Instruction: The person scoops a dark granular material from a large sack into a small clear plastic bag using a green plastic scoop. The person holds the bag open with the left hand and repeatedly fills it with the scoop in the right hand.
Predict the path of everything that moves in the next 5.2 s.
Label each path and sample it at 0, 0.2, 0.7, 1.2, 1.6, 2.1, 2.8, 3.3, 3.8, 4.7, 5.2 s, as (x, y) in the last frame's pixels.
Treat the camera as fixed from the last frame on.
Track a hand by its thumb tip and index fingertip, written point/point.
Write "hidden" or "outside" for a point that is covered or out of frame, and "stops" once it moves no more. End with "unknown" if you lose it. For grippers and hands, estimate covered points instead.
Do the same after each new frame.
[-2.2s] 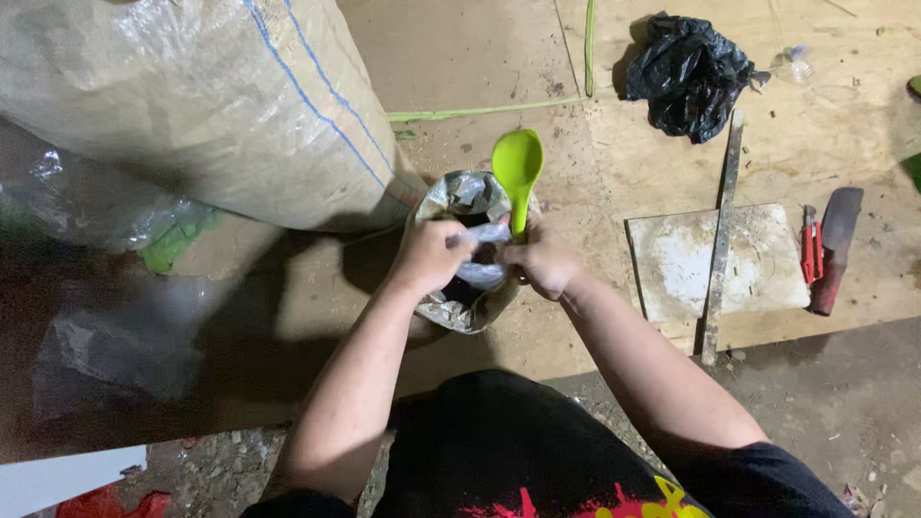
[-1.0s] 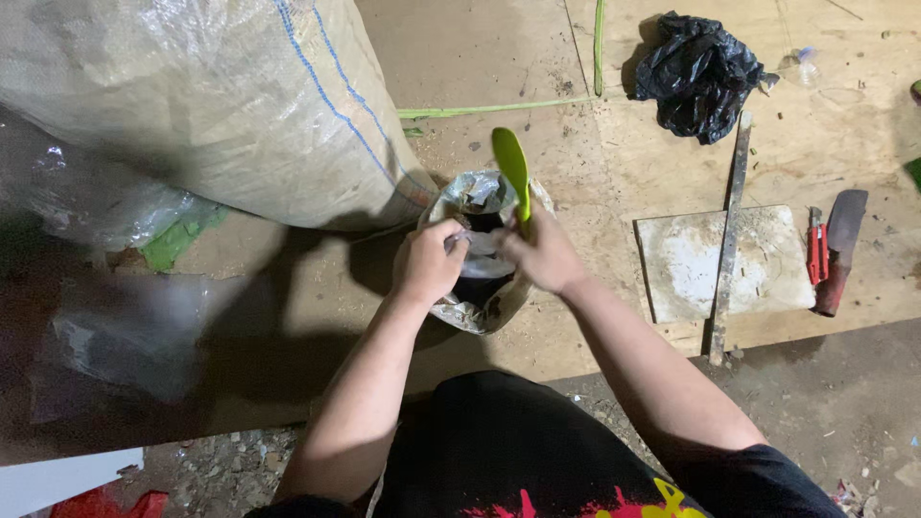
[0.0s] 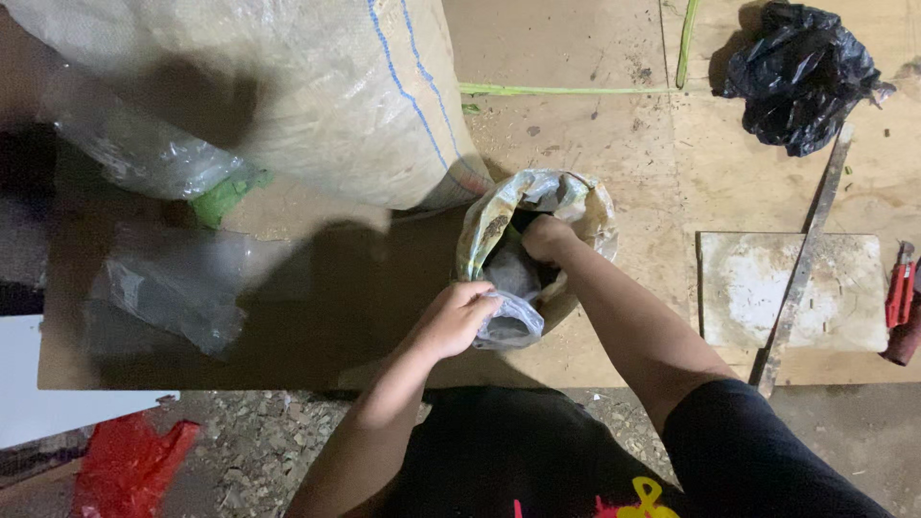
green plastic scoop: (515, 235) (513, 235) (530, 230) (548, 225) (572, 259) (551, 284) (546, 279) (538, 265) (533, 262) hidden hidden
small clear plastic bag: (508, 302) (509, 299) (506, 301) (507, 292) (510, 274) (509, 283) (535, 267) stops
left hand: (500, 301)/(496, 306) (498, 298)/(496, 306) (490, 281)/(494, 291) (495, 273)/(496, 279) (504, 249)/(509, 257) (516, 252)/(512, 255) (539, 290)/(537, 286) (536, 300)/(549, 256) (528, 276)/(544, 248) (543, 274)/(550, 240) (530, 244)/(533, 239)
right hand: (532, 246)/(536, 249) (531, 247)/(533, 247) (547, 235)/(548, 229) (578, 243)/(582, 261) (618, 266)/(618, 281) (587, 285)/(616, 319) (585, 283)/(587, 289) (578, 263)/(585, 262) (580, 250)/(585, 259) (558, 257)/(560, 243) (570, 256)/(574, 240)

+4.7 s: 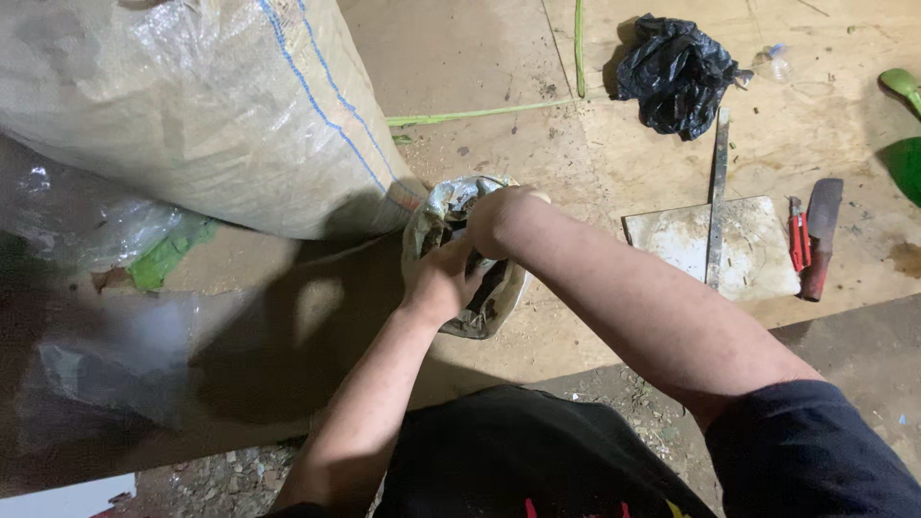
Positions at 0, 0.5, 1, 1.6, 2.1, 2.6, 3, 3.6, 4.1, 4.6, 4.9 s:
green plastic scoop: hidden hidden (508, 233) (490, 200) (473, 187) (491, 156) (478, 171) (516, 169) (493, 190) (480, 206) (488, 244)
small clear plastic bag: (473, 262) (479, 262) (467, 247) (468, 244) (464, 247) (468, 244) (472, 241) (469, 247) (474, 272) (472, 277) (468, 297)
left hand: (486, 264)/(485, 231) (470, 242)/(472, 237) (447, 236)/(446, 239) (443, 237)/(445, 239) (441, 245)/(446, 245) (441, 237)/(437, 239) (444, 231)/(436, 231) (428, 237)/(446, 230) (462, 271)/(459, 255) (453, 258)/(459, 263) (454, 281)/(457, 286)
right hand: (494, 244)/(495, 234) (504, 240)/(506, 228) (555, 228)/(565, 244) (545, 229)/(556, 238) (477, 246)/(482, 233) (490, 232)/(510, 226) (498, 242)/(509, 230) (509, 237)/(503, 233) (495, 246)/(493, 253) (508, 239)/(496, 234) (507, 247)/(513, 239)

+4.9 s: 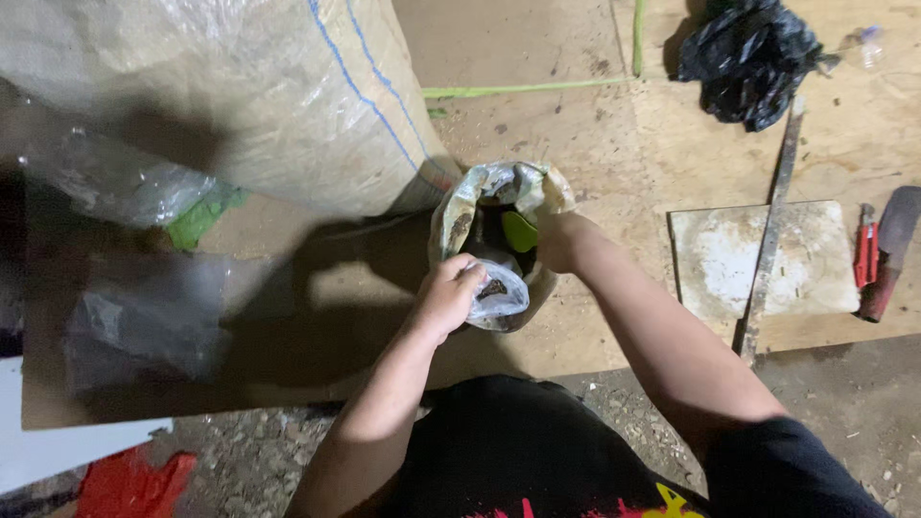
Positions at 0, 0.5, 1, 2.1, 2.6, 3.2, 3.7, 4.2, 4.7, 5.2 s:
green plastic scoop: (521, 232) (496, 230) (474, 229) (517, 250) (502, 277) (498, 263) (490, 246) (488, 218) (529, 163) (509, 185)
small clear plastic bag: (495, 286) (482, 290) (479, 291) (477, 269) (484, 269) (478, 263) (469, 255) (472, 251) (474, 251) (477, 258)
left hand: (481, 269)/(485, 274) (468, 280)/(474, 289) (461, 282)/(466, 292) (462, 242)/(468, 247) (483, 254)/(486, 250) (471, 262)/(475, 253) (450, 239)/(465, 233) (439, 241)/(448, 230) (456, 253)/(455, 238) (454, 241)/(460, 240)
right hand: (541, 237)/(548, 229) (507, 250)/(512, 250) (487, 240)/(490, 243) (560, 257)/(559, 260) (535, 279)/(557, 299) (543, 257)/(529, 236) (537, 244)/(541, 242) (531, 245)/(562, 253) (509, 236)/(523, 234) (495, 271)/(509, 260)

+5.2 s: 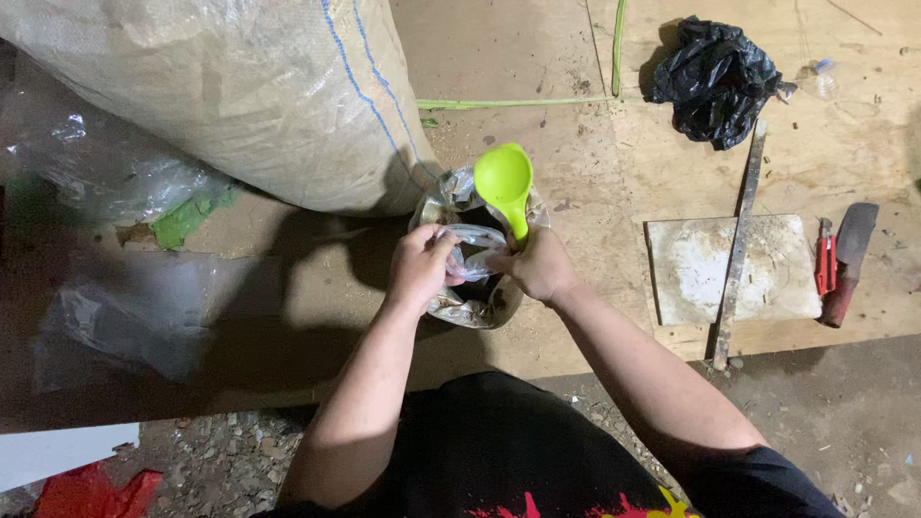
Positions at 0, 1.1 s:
green plastic scoop: (505, 184) (540, 179)
right hand: (491, 266)/(505, 257) (511, 252)/(523, 245)

